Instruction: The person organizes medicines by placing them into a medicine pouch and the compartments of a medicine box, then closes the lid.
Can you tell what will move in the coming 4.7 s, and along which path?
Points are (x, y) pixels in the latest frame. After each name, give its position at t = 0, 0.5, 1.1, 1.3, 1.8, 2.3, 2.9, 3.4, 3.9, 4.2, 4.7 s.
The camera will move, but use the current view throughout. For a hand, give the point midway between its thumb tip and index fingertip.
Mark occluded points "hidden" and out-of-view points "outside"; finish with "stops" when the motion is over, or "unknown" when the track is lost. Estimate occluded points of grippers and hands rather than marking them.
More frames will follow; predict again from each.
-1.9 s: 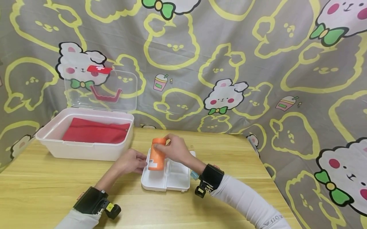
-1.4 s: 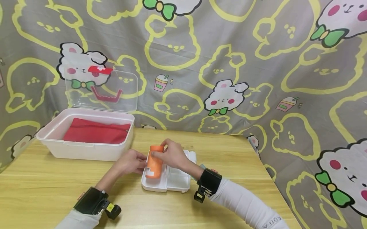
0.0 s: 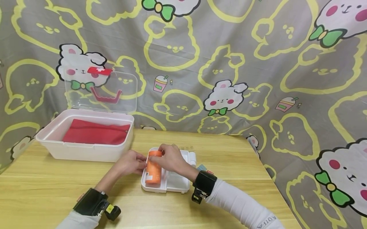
right hand: (154, 158) (155, 159) (154, 158) (155, 155) (164, 149) (179, 146) (195, 153) (200, 163) (203, 172) stops

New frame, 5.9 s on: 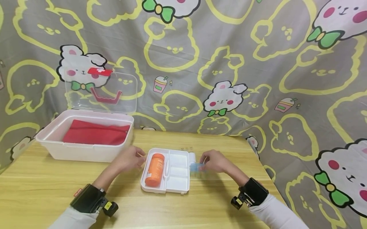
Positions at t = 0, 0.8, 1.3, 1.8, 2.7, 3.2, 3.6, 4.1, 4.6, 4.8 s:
blue pill organizer: (197, 167) (186, 163) (181, 165) (180, 166) (178, 164) (179, 163) (179, 164) (179, 170) (179, 176) (178, 179)
left hand: (144, 159) (167, 157) (177, 166) (176, 168) (173, 163) (162, 149) (146, 152) (147, 162) stops
right hand: (201, 168) (189, 165) (183, 166) (181, 167) (182, 163) (183, 162) (183, 164) (183, 169) (183, 174) (183, 176)

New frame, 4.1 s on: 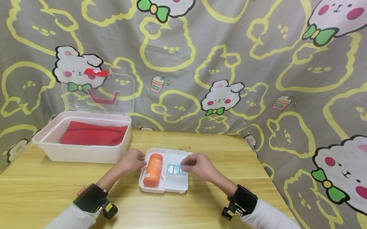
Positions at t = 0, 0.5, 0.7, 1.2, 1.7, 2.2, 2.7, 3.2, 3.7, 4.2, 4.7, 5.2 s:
blue pill organizer: (177, 170) (177, 176) (176, 178) (176, 180) stops
right hand: (181, 168) (181, 174) (181, 176) (180, 177) (180, 179) (179, 182) (181, 182) (187, 166) (192, 160) (193, 162) (194, 164) (196, 162)

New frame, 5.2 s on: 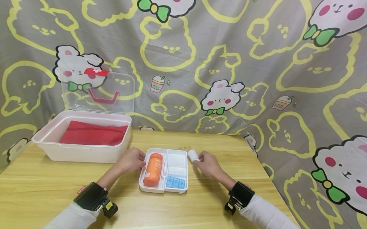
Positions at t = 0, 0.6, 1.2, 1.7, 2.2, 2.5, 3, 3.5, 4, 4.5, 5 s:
small white medicine bottle: (194, 157) (191, 152) (181, 160) (178, 167) stops
right hand: (197, 162) (193, 156) (184, 164) (182, 169) (181, 170) (181, 171) (181, 171) (185, 160) (194, 146) (192, 144) (190, 148)

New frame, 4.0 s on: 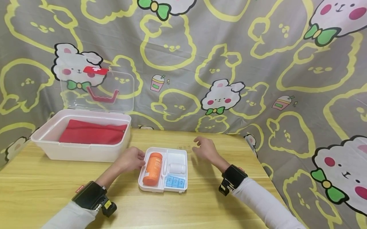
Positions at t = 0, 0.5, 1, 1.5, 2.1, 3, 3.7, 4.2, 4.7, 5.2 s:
translucent yellow pill organizer: (184, 148) (184, 148) (184, 148) (184, 147) (184, 147) (188, 144) (179, 152) (177, 157) stops
right hand: (194, 145) (191, 143) (189, 147) (189, 149) (189, 149) (192, 144) (183, 153) (180, 156) stops

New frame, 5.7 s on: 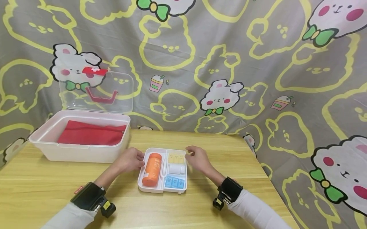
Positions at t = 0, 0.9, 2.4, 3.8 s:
left hand: (144, 164) (144, 163) (171, 160) (167, 168)
right hand: (186, 153) (186, 162) stops

